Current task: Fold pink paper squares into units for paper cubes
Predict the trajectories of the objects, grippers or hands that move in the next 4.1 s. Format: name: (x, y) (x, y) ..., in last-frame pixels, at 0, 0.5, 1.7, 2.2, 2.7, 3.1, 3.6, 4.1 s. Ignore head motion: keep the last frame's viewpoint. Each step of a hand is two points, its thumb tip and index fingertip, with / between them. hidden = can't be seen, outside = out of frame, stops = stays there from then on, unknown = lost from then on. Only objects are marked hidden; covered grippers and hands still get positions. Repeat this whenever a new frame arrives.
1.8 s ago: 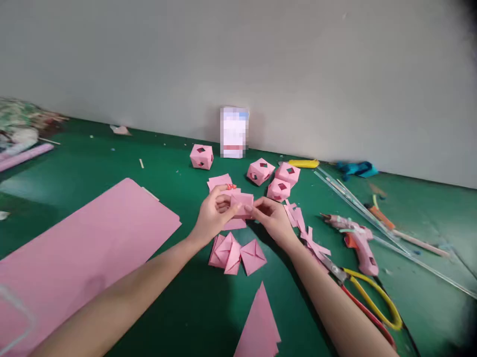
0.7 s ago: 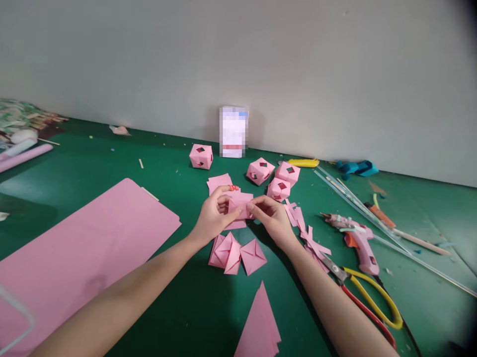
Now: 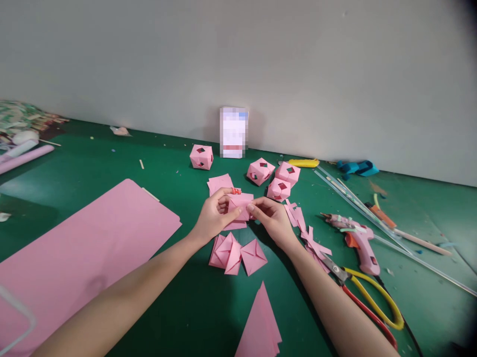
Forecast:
left hand: (244, 209)/(239, 194) (243, 203)/(231, 189) (243, 203)/(233, 190) (240, 199)/(233, 189) (244, 205)/(235, 190) (244, 203)/(236, 192) (244, 204)/(235, 193) (244, 208)/(237, 194)
right hand: (248, 206)/(249, 208) (242, 211)/(243, 215) (240, 212)/(242, 219) (241, 211)/(243, 217) (241, 211)/(245, 217) (247, 205)/(251, 212) (244, 208)/(250, 217) (246, 207)/(251, 217)

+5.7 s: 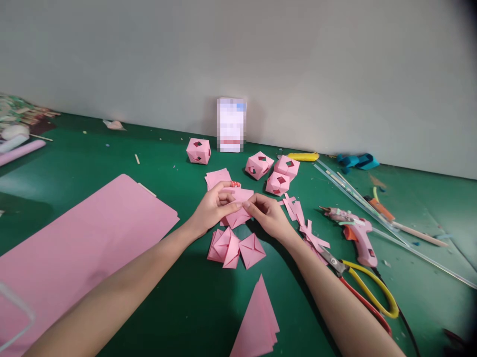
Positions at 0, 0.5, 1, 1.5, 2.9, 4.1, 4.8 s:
right hand: (243, 201)/(249, 213) (244, 204)/(249, 217) (243, 207)/(247, 218) (246, 210)/(248, 219) (245, 202)/(248, 209) (248, 197)/(250, 207) (248, 197)/(251, 207)

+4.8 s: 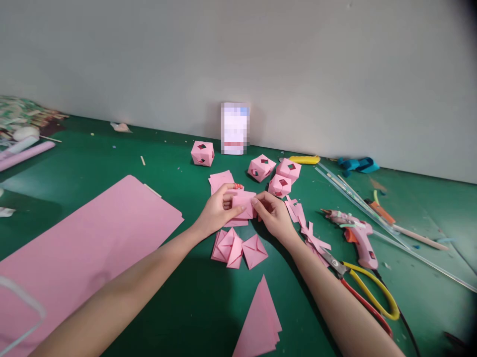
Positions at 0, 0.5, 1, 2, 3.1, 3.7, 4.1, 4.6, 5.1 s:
square folded pink paper unit: (244, 204) (243, 204) (247, 208) (237, 236) (237, 236) (237, 236) (237, 236) (237, 236) hidden
folded pink paper triangle: (259, 322) (259, 322) (259, 322) (250, 323) (264, 304) (259, 290) (241, 294) (245, 200) (239, 192)
folded pink paper triangle: hidden hidden hidden hidden (274, 308) (269, 325) (272, 321) (277, 315) (277, 315)
left hand: (245, 207)/(240, 189) (245, 205)/(240, 189) (249, 204)/(247, 187) (252, 334)/(257, 296) (256, 353)/(248, 289) (245, 326)/(239, 284) (229, 305)/(235, 283) (240, 218)/(246, 172) (234, 187)/(237, 151)

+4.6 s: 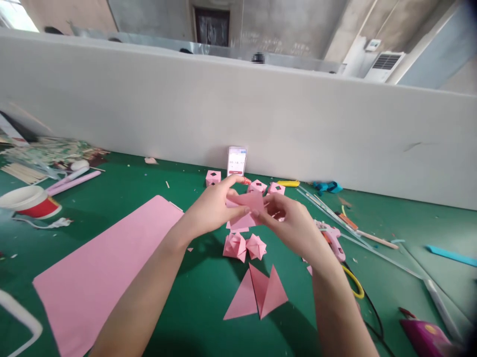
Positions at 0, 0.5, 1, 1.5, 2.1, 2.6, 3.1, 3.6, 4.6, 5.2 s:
left hand: (248, 210)/(249, 187) (242, 196)/(243, 177) (244, 205)/(242, 193) (244, 209)/(243, 197) (242, 212)/(243, 194) (243, 202)/(242, 195) (244, 204)/(241, 196) (243, 200)/(237, 195) (243, 205)/(240, 197) (244, 206)/(241, 198)
right hand: (255, 212)/(259, 210) (243, 210)/(246, 213) (239, 208)/(243, 214) (249, 200)/(247, 210) (242, 208)/(242, 211) (248, 202)/(247, 207) (250, 202)/(250, 204) (247, 205)/(248, 209) (247, 205)/(248, 208) (246, 207)/(245, 211)

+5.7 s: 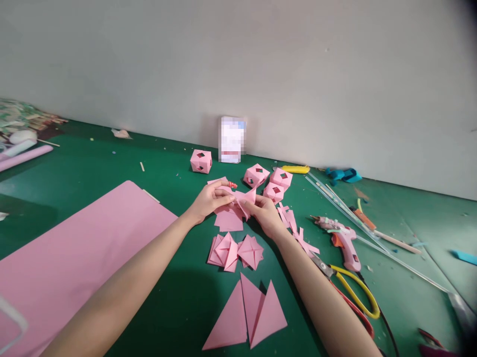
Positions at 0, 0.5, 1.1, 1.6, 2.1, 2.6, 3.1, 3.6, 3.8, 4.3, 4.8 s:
folded pink paper triangle: (244, 201) (245, 201) (244, 201) (242, 201) (238, 202) stops
left hand: (236, 198)/(234, 188) (237, 200)/(235, 188) (236, 200)/(235, 188) (236, 201)/(235, 188) (233, 201)/(232, 188) (231, 199)/(229, 185) (232, 198)/(229, 185) (232, 198)/(228, 183) stops
right hand: (240, 200)/(240, 204) (240, 200)/(239, 204) (239, 201)/(239, 204) (242, 199)/(247, 207) (241, 200)/(246, 207) (240, 200)/(242, 205) (241, 201)/(243, 205) (236, 208)/(242, 199) (236, 207)/(241, 199) (236, 213)/(239, 199) (236, 218)/(238, 201)

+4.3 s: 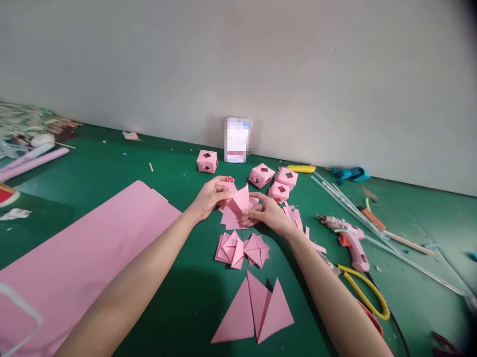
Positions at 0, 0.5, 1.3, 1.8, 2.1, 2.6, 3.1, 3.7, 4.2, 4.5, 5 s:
folded pink paper triangle: (241, 199) (241, 199) (244, 202) (245, 201) (246, 201) (248, 203) (250, 203) (252, 204) stops
left hand: (235, 195)/(231, 182) (235, 195)/(230, 183) (238, 201)/(238, 189) (240, 202)/(239, 190) (241, 203)/(239, 191) (242, 205)/(240, 193) (242, 205)/(241, 193) (245, 207)/(244, 195) (246, 208)/(245, 197) (244, 205)/(243, 193) (248, 204)/(245, 194)
right hand: (242, 211)/(245, 198) (243, 217)/(244, 200) (248, 201)/(249, 203) (251, 197)/(252, 200) (253, 195)/(253, 199) (255, 193)/(255, 197) (257, 190)/(256, 192) (258, 188)/(257, 189) (260, 187)/(259, 191) (260, 188)/(260, 191) (257, 190)/(257, 193)

